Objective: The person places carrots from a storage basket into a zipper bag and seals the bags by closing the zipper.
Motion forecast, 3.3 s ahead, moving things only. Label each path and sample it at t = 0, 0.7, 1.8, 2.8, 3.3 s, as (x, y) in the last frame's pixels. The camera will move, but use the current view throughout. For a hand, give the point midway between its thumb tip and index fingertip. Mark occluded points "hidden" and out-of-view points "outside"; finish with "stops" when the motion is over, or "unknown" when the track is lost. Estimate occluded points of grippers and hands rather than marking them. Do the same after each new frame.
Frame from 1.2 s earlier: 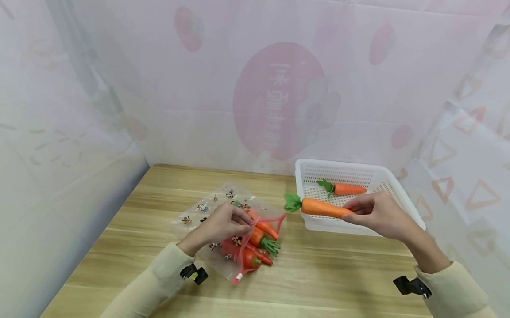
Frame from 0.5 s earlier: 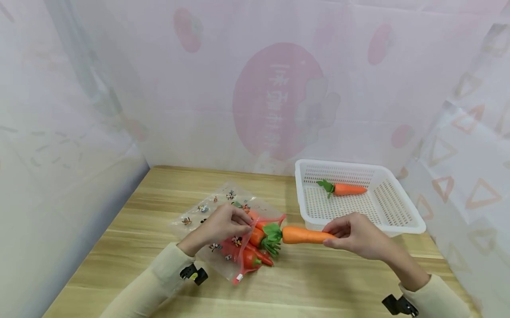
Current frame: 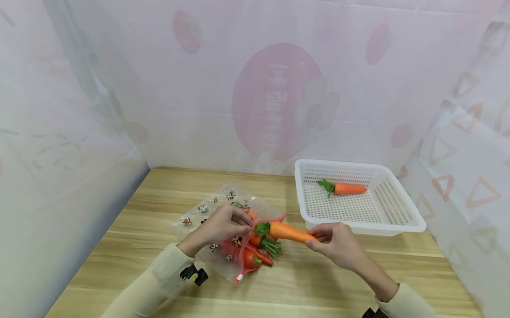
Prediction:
long orange toy carrot: (287, 232) (273, 229) (261, 228) stops
right hand: (298, 239) (282, 240) (257, 232) (279, 227) (298, 219)

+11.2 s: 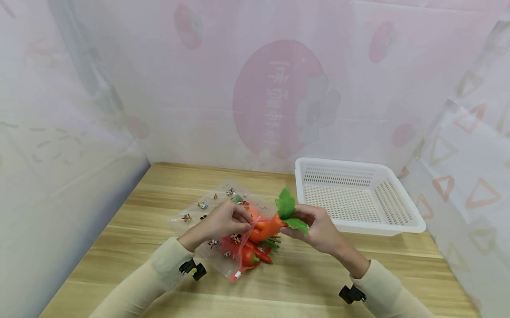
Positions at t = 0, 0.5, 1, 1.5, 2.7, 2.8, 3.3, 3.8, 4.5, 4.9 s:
short toy carrot with broad leaves: (269, 228) (262, 230) (266, 235) (262, 238) (251, 236) stops
left hand: (246, 227) (245, 227) (246, 227) (245, 227) (246, 225) (245, 225) (245, 226) (244, 226) (245, 228) (234, 229)
right hand: (275, 224) (265, 231) (268, 240) (262, 243) (245, 239) (244, 238) (264, 234) (277, 222) stops

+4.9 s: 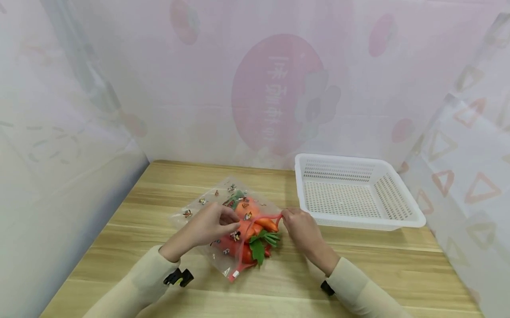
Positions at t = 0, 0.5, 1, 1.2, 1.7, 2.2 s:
long orange toy carrot: (264, 223) (264, 223) (264, 223) (264, 223) (260, 222) (254, 210)
short toy carrot with broad leaves: (252, 233) (252, 233) (252, 233) (252, 233) (249, 232) (238, 220)
left hand: (234, 226) (221, 254) (212, 275) (214, 274) (215, 258) (205, 231)

